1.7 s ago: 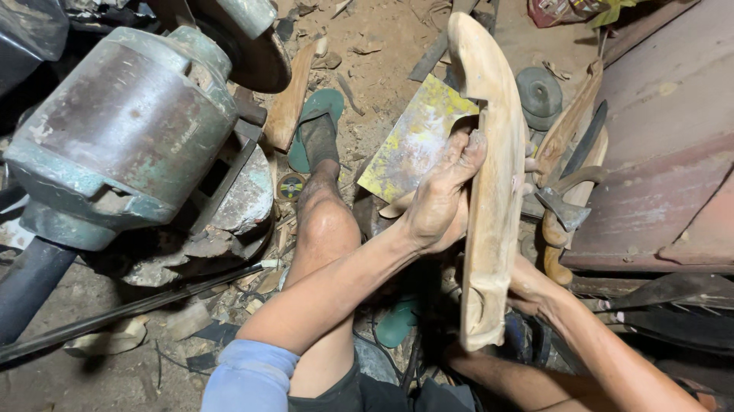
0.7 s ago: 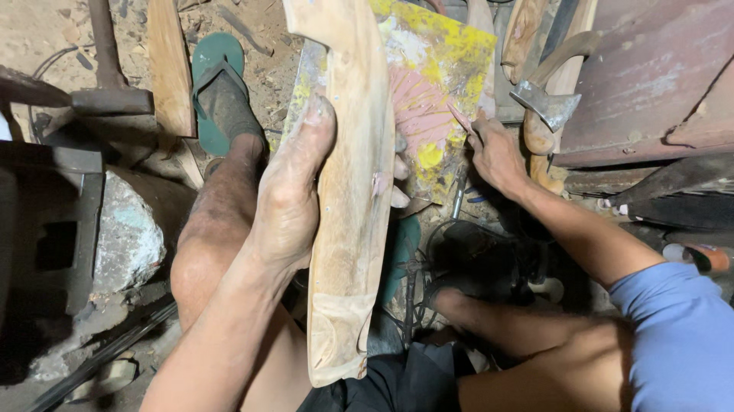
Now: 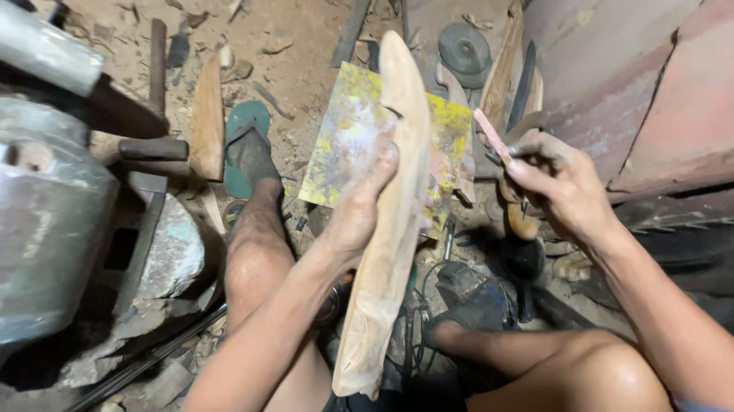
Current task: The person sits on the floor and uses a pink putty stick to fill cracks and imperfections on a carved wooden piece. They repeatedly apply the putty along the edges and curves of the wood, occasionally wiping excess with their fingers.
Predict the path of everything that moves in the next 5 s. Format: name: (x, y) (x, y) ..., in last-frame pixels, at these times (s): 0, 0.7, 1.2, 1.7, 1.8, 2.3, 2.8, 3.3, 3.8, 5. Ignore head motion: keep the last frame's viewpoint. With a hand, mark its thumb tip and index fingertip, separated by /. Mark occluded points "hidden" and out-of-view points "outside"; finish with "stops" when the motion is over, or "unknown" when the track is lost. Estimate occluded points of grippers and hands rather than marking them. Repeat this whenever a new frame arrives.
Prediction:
carved wooden sheath: (397, 212) (439, 264) (440, 271) (437, 265) (433, 264) (401, 232) (412, 230) (437, 244) (447, 241) (460, 305)
stick coated in pink putty: (500, 149) (555, 164) (553, 160) (566, 180) (636, 152) (464, 188) (485, 193) (514, 200) (514, 200) hidden
left hand: (392, 152)/(423, 149) (452, 203)/(475, 225) (458, 213)/(480, 233) (449, 206)/(473, 219) (443, 204)/(468, 217) (397, 179)/(428, 185) (417, 179)/(442, 183) (437, 199)/(453, 200) (452, 207)/(462, 214) (486, 253)/(514, 260)
right hand: (510, 167)/(508, 159) (552, 185)/(550, 161) (549, 175)/(559, 156) (569, 188)/(578, 172) (606, 176)/(623, 169) (468, 197)/(473, 189) (458, 204)/(470, 186) (534, 249)/(531, 251) (520, 265)/(527, 271) (507, 257)/(555, 181)

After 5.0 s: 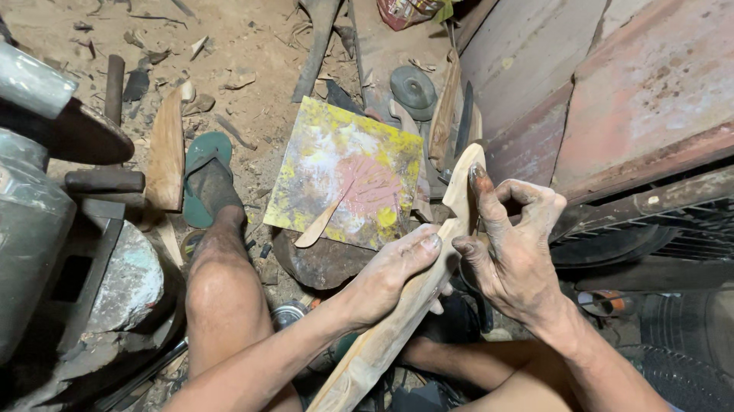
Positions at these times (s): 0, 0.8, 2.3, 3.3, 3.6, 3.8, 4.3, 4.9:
carved wooden sheath: (417, 292) (421, 293) (329, 228) (329, 227) (369, 263) (391, 283) (397, 293) (397, 286)
stick coated in pink putty: hidden hidden (396, 218) (408, 205) (474, 189) (487, 197) (481, 196) (506, 194)
left hand: (434, 240)/(459, 249) (441, 244)/(464, 252) (320, 170)/(349, 175) (323, 169)/(352, 180) (384, 205)/(404, 202) (412, 232)/(431, 245) stops
right hand: (452, 243)/(479, 174) (475, 240)/(511, 174) (398, 236)/(414, 221) (414, 210)/(408, 208) (487, 199)/(470, 190) (502, 204)/(499, 186) (497, 211)/(501, 191) (516, 207)/(525, 195)

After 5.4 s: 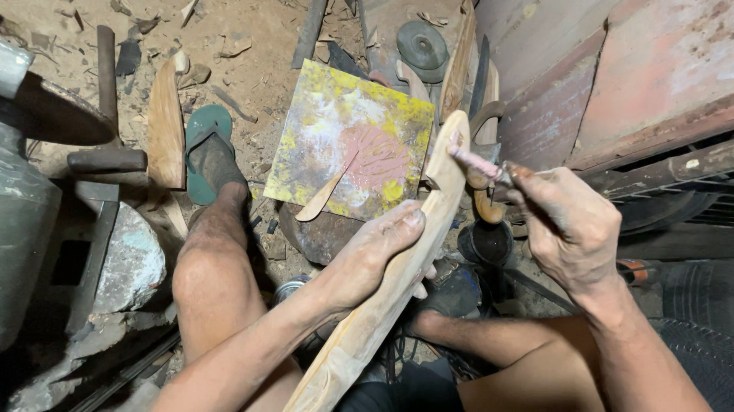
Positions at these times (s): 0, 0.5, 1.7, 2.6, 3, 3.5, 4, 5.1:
carved wooden sheath: (404, 270) (401, 271) (381, 276) (364, 243) (346, 233) (347, 234) (377, 247) (383, 262)
stick coated in pink putty: (493, 172) (505, 174) (497, 183) (505, 147) (429, 190) (414, 202) (481, 167) (474, 166)
left hand: (419, 217)/(444, 223) (416, 220)/(440, 215) (422, 223)/(395, 192) (389, 196)/(373, 179) (366, 179)/(353, 161) (367, 178)/(351, 157) (406, 188)/(376, 161) (412, 200)/(383, 176)
right hand: (518, 190)/(517, 170) (523, 190)/(534, 173) (520, 198)/(522, 181) (505, 171)/(517, 153) (434, 198)/(441, 186) (421, 205)/(425, 192) (494, 192)/(507, 166) (498, 212)/(491, 176)

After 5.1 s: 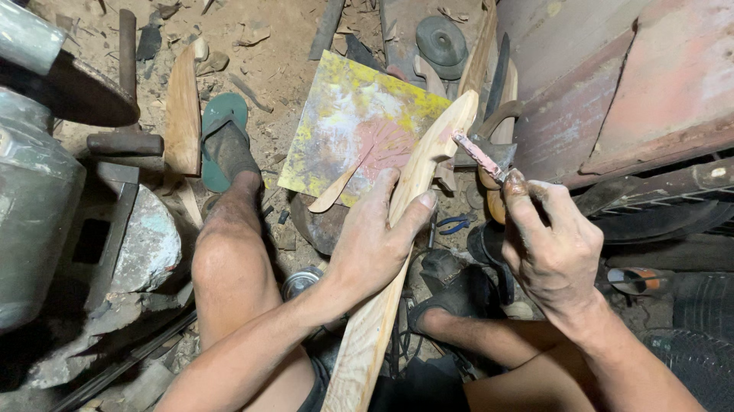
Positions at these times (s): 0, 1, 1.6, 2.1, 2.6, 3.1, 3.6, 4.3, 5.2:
carved wooden sheath: (392, 261) (393, 256) (382, 205) (357, 198) (367, 207) (409, 166) (397, 146) (382, 170) (388, 158)
stick coated in pink putty: (493, 169) (554, 172) (596, 152) (447, 235) (441, 236) (493, 188) (510, 189) (565, 178) (559, 180)
left hand: (427, 200)/(398, 173) (423, 208)/(405, 191) (393, 165)/(405, 148) (291, 114)/(359, 110) (301, 120)/(363, 105) (411, 183)/(405, 142) (387, 163)/(378, 115) (350, 165)/(409, 133) (337, 162)/(424, 142)
right hand: (514, 218)/(511, 181) (544, 196)/(558, 181) (562, 217)/(565, 196) (436, 236)/(420, 253) (421, 253)/(395, 243) (465, 203)/(442, 186) (493, 184)/(454, 180) (541, 174)/(500, 167) (535, 173)/(498, 175)

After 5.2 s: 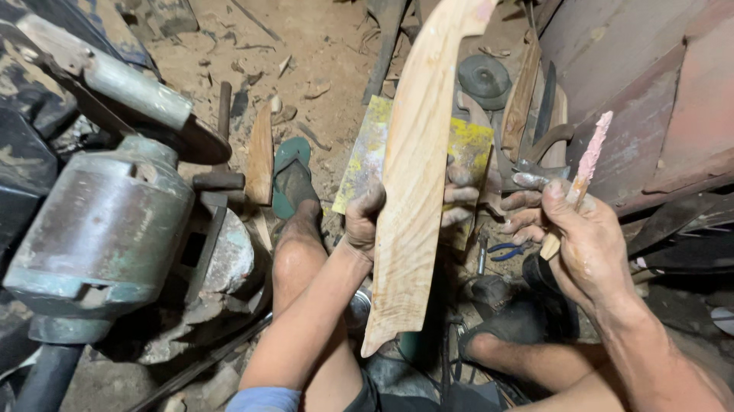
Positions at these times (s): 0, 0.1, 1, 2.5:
carved wooden sheath: (415, 172) (402, 176) (345, 168) (372, 150)
stick coated in pink putty: (578, 185) (575, 178) (568, 202) (578, 185)
left hand: (372, 175)/(447, 158) (363, 167)/(429, 147) (299, 138)/(352, 127) (332, 139)/(348, 122)

